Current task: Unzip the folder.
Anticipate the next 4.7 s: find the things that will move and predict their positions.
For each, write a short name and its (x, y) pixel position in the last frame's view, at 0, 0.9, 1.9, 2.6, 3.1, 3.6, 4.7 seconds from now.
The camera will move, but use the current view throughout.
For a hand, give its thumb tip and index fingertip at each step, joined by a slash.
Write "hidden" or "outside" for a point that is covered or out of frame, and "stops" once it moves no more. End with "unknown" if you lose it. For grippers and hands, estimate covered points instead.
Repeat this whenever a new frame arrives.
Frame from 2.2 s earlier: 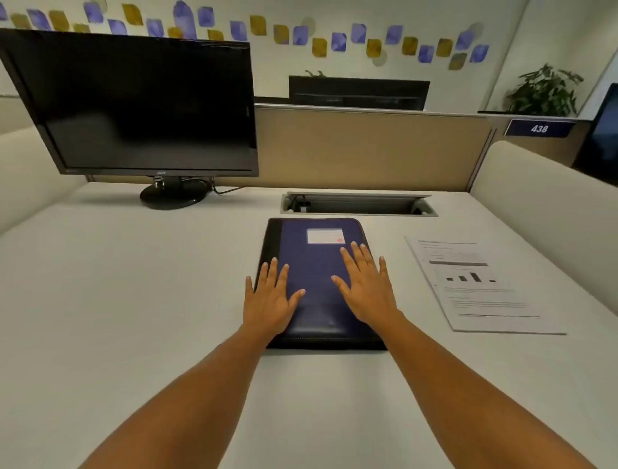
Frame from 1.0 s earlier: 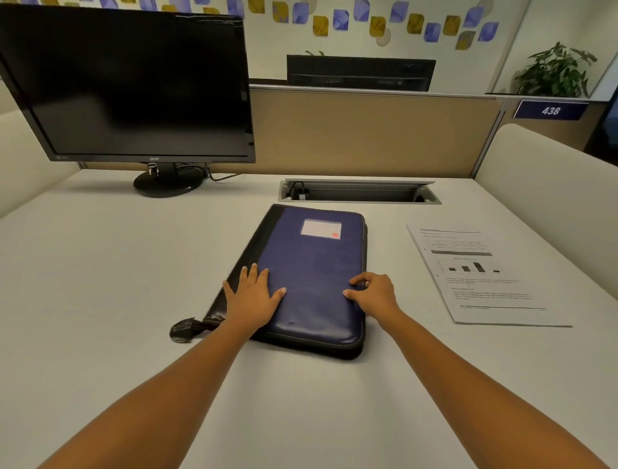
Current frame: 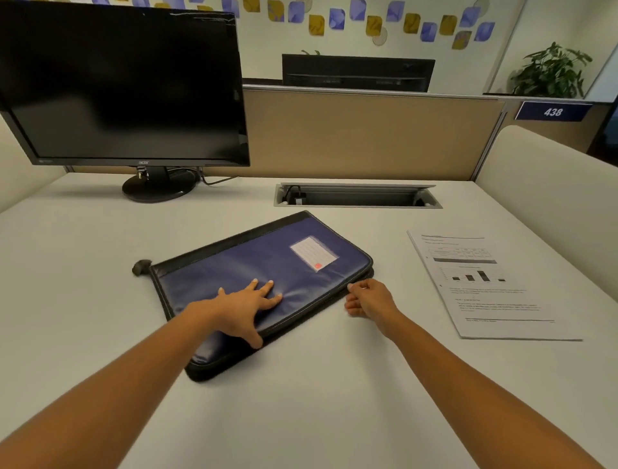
blue zippered folder: (264, 281) (249, 283) stops
left hand: (260, 343)/(281, 293) (312, 335)/(299, 283) (317, 331)/(301, 288) (316, 328)/(301, 283) (317, 329)/(301, 284) stops
right hand: (349, 286)/(350, 289) (354, 284)/(350, 295) (352, 242)/(349, 242) (352, 267)/(350, 267) (352, 285)/(350, 285) (354, 312)/(351, 311) (351, 339)/(348, 339)

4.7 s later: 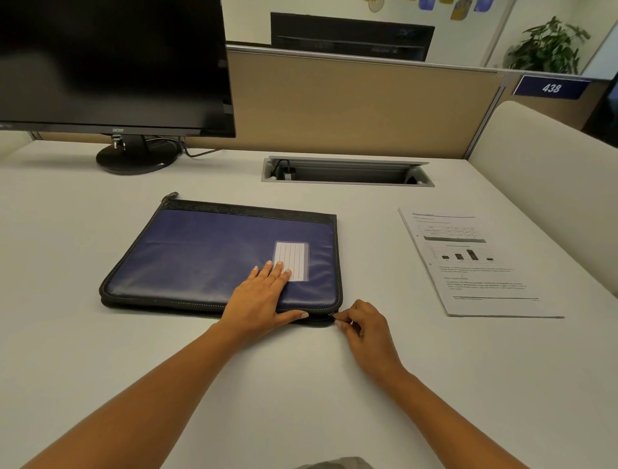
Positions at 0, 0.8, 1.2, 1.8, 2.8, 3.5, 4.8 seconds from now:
blue zippered folder: (236, 260) (234, 260) (234, 260) (236, 259) (237, 259) (263, 263) (264, 262)
left hand: (308, 311)/(290, 263) (306, 310)/(288, 263) (307, 312)/(290, 263) (305, 304)/(291, 269) (292, 309)/(291, 270) (299, 299)/(288, 266) (300, 297)/(289, 266)
right hand: (339, 317)/(336, 317) (332, 320)/(331, 321) (332, 321)/(331, 320) (345, 307)/(342, 304) (319, 316)/(320, 314) (369, 283)/(368, 283) (304, 302)/(303, 301)

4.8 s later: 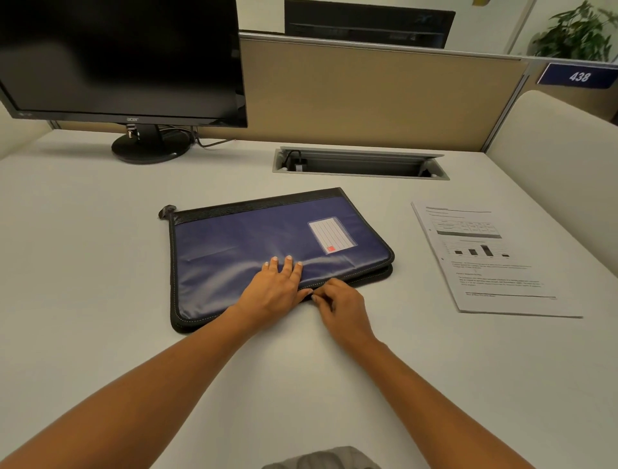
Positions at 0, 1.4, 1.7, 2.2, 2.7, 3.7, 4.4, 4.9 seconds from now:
blue zippered folder: (273, 252) (286, 249) (288, 247) (289, 246) (288, 247) (289, 245) (290, 244) (288, 239)
left hand: (309, 288)/(298, 257) (267, 325)/(283, 269) (257, 343)/(280, 272) (264, 331)/(280, 275) (272, 328)/(285, 273) (278, 324)/(288, 271) (289, 324)/(293, 269) (297, 320)/(302, 266)
right hand: (312, 293)/(312, 292) (348, 280)/(351, 284) (358, 271)/(358, 274) (346, 282)/(346, 284) (336, 289)/(335, 291) (312, 311)/(312, 314) (321, 305)/(319, 306) (326, 301)/(324, 302)

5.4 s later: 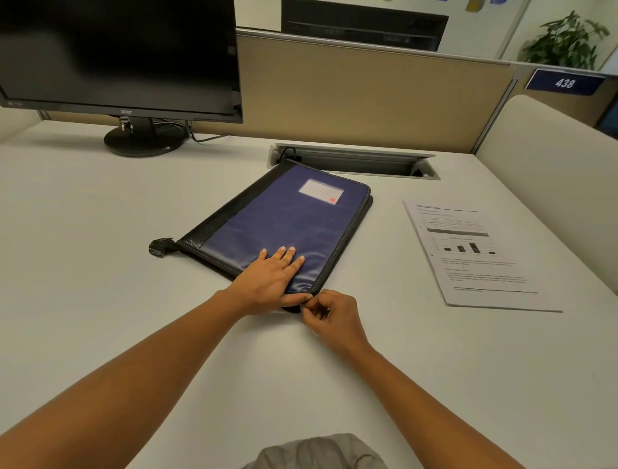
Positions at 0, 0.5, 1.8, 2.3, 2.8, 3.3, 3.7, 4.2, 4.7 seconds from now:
blue zippered folder: (285, 228) (290, 227) (300, 224) stops
left hand: (309, 293)/(303, 252) (308, 295)/(308, 251) (327, 282)/(321, 303) (319, 290)/(311, 302) (281, 288)/(272, 300) (233, 287)/(225, 298) (231, 288)/(224, 298) (229, 291)/(229, 294) (226, 284)/(224, 300)
right hand: (304, 310)/(304, 313) (325, 302)/(323, 301) (323, 298)/(322, 295) (352, 269)/(370, 277) (356, 270)/(376, 275) stops

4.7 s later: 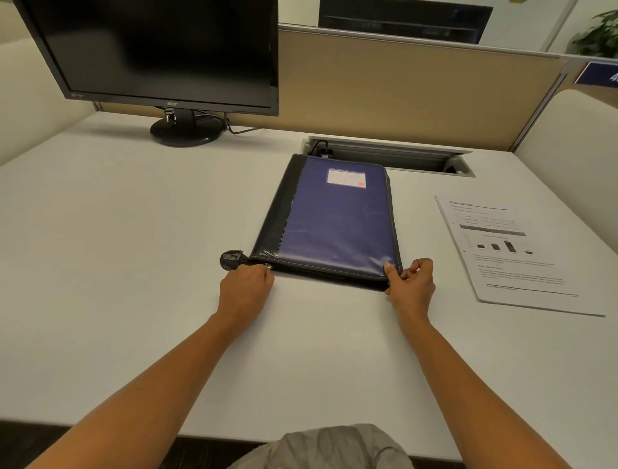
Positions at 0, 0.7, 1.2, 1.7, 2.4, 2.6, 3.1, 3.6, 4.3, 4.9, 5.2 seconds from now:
left hand: (261, 266)/(258, 281) (261, 266)/(255, 281) (268, 277)/(269, 278) (266, 277)/(268, 284) (264, 268)/(259, 285) (258, 265)/(254, 283) (257, 266)/(254, 280) (277, 277)/(277, 279) (261, 269)/(256, 285) (271, 271)/(259, 290) (271, 274)/(257, 265)
right hand: (390, 262)/(408, 268) (390, 263)/(409, 268) (389, 262)/(405, 268) (389, 263)/(407, 267) (388, 263)/(408, 267) (388, 264)/(408, 267) (389, 263)/(409, 266) (390, 263)/(408, 268) (391, 264)/(410, 268) (399, 259)/(417, 265) (417, 255)/(436, 261)

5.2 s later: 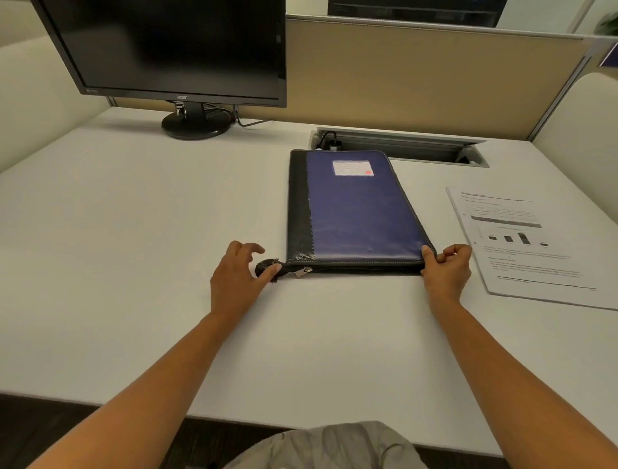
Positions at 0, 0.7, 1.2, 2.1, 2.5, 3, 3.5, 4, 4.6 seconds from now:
left hand: (276, 264)/(263, 255) (298, 275)/(287, 275) (301, 280)/(291, 282) (295, 274)/(292, 278) (295, 272)/(291, 277) (294, 273)/(288, 278) (297, 276)/(296, 278) (292, 265)/(294, 276) (264, 255)/(266, 264)
right hand: (425, 246)/(444, 253) (296, 275)/(313, 276) (302, 274)/(316, 280) (318, 276)/(324, 278) (328, 276)/(328, 275) (348, 276)/(345, 278) (309, 286)/(305, 283) (301, 288)/(299, 283) (405, 254)/(401, 251)

